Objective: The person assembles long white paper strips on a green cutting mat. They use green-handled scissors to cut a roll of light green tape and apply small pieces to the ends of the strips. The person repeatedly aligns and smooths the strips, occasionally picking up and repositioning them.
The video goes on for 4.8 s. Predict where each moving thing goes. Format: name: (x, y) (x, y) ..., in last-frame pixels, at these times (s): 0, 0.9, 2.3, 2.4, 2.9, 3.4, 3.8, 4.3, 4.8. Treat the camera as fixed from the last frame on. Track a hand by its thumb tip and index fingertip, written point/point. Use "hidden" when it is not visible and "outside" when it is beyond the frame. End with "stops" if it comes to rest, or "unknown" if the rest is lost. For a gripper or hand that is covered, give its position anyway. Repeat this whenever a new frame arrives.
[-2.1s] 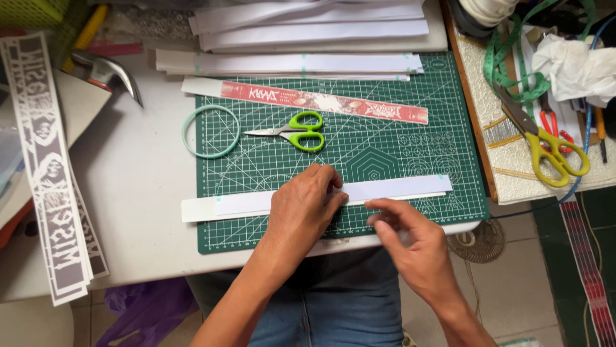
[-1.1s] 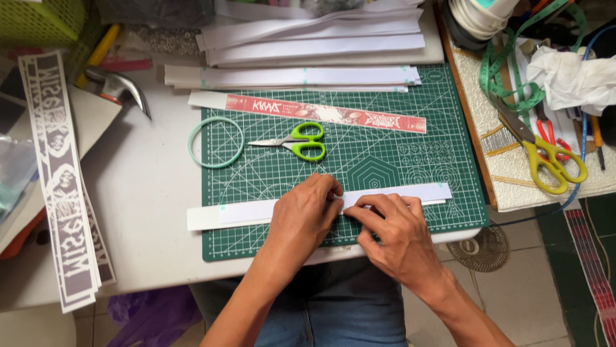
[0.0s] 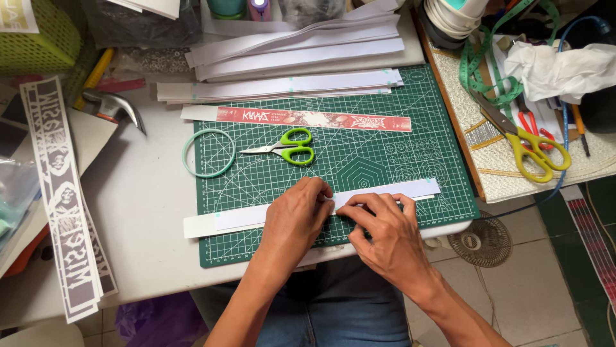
left hand: (332, 202)/(326, 194) (340, 243)/(324, 211) (238, 258)/(215, 229) (236, 258)/(215, 230) (236, 260)/(207, 240) (239, 268)/(191, 248) (242, 268)/(187, 246) (242, 266)/(194, 242) (242, 176)/(225, 155)
right hand: (355, 226)/(341, 211) (360, 230)/(353, 207) (339, 318)/(339, 304) (336, 315)/(338, 303) (343, 329)/(345, 320) outside outside/(303, 345) (333, 326)/(340, 316) (336, 317)/(341, 307)

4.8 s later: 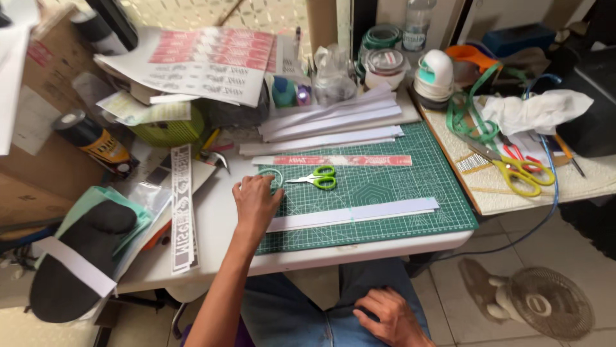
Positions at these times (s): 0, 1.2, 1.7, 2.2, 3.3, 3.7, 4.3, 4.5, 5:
light green tape roll: (269, 179) (336, 271) (336, 274) (346, 310) (354, 339) (355, 324) (345, 341) (326, 330) outside
small green-handled scissors: (316, 178) (316, 178) (316, 178) (316, 178) (316, 178) (316, 178) (316, 178) (316, 178) (333, 208)
left hand: (284, 187)/(274, 174) (346, 311)/(345, 302) (349, 313)/(348, 305) (357, 337)/(342, 288) (362, 344)/(354, 288) (361, 337)/(356, 286) outside/(344, 298) (321, 340)/(324, 279) outside/(297, 284)
right hand: (356, 314)/(360, 307) (368, 300)/(366, 264) (365, 292)/(368, 273) (364, 304)/(368, 298) (362, 296)/(364, 293) (360, 292)/(362, 288) (340, 258)/(334, 252) (323, 175)/(316, 167) (338, 221)/(320, 206)

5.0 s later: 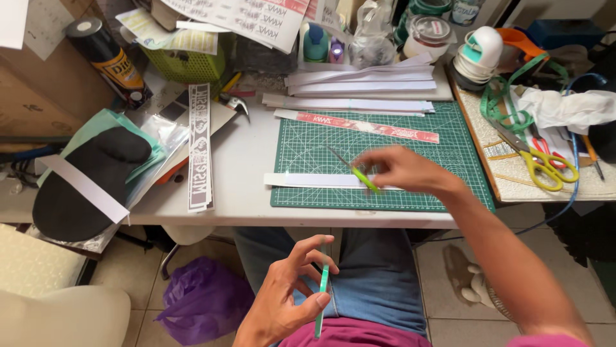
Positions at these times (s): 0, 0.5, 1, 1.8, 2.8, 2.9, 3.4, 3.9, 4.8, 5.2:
light green tape roll: (321, 299) (327, 303) (334, 307) (335, 303) (339, 283) (343, 286) (335, 306) (346, 316) (334, 316) (336, 316)
small green-handled scissors: (357, 173) (397, 267) (388, 270) (389, 268) (367, 247) (367, 249) (365, 253) (380, 257) (389, 283) (386, 288)
left hand: (326, 301)/(329, 236) (329, 305)/(334, 238) (338, 312)/(343, 243) (340, 310)/(340, 240) (357, 309)/(344, 246) (358, 313)/(347, 249) (351, 314)/(342, 255) (359, 319)/(355, 262) (341, 316)/(339, 259) (343, 317)/(342, 258)
right hand: (369, 183)/(350, 167) (416, 307)/(376, 265) (408, 307)/(372, 269) (401, 298)/(381, 274) (353, 263)/(358, 243) (352, 263)/(358, 242) (354, 264)/(360, 245) (362, 266)/(366, 249) (391, 319)/(372, 289) (385, 321)/(365, 284)

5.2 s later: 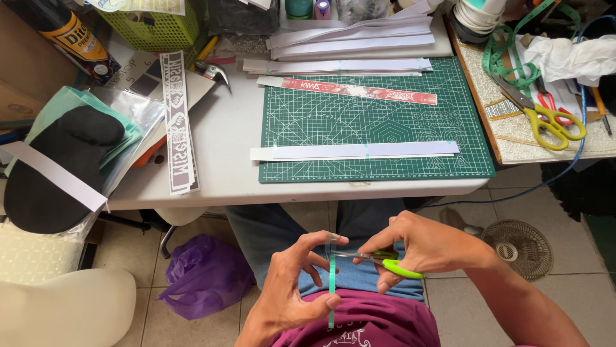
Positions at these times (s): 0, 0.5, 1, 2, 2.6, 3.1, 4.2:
light green tape roll: (332, 291) (334, 291) (320, 260) (274, 116) stops
small green-handled scissors: (382, 260) (382, 258) (392, 233) (335, 113) stops
left hand: (337, 296)/(335, 236) (339, 297)/(337, 234) (327, 272)/(319, 206) (339, 140)/(327, 89) (343, 157)/(351, 119) (398, 170)/(404, 132) (445, 143)/(461, 113)
right hand: (382, 297)/(360, 259) (381, 292)/(365, 261) (389, 267)/(373, 238) (357, 99)/(347, 100) (364, 135)/(369, 122) (470, 208)/(480, 200) (482, 168)/(481, 169)

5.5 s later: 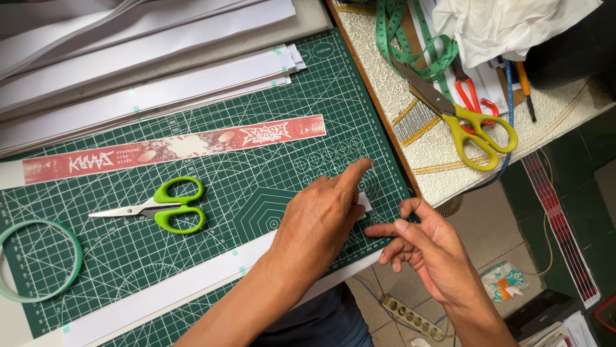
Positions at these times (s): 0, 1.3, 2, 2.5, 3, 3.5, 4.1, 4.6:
left hand: (360, 210)/(367, 163) (357, 205)/(361, 162) (360, 206)/(361, 162) (348, 215)/(359, 166) (363, 275)/(364, 228) outside outside outside
right hand: (403, 220)/(404, 216) (373, 240)/(368, 216) (379, 243)/(370, 218) (378, 245)/(367, 218) (373, 244)/(369, 214) (373, 263)/(372, 232) outside outside

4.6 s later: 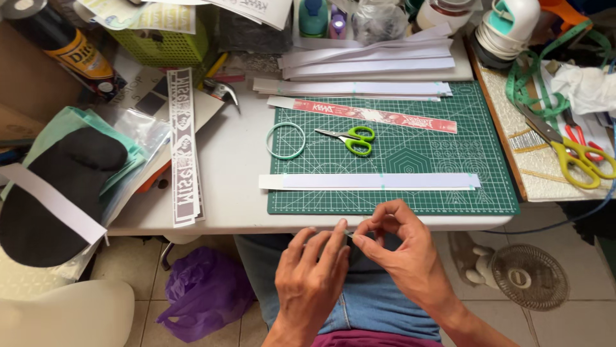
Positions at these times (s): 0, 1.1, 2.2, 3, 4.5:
left hand: (342, 246)/(341, 220) (288, 232)/(290, 229) (275, 215)/(287, 199) (273, 214)/(287, 198) (274, 183)/(272, 179)
right hand: (360, 241)/(375, 225) (319, 197)/(318, 177) (283, 176)/(275, 156) (283, 176)/(276, 158) (279, 181)/(279, 169)

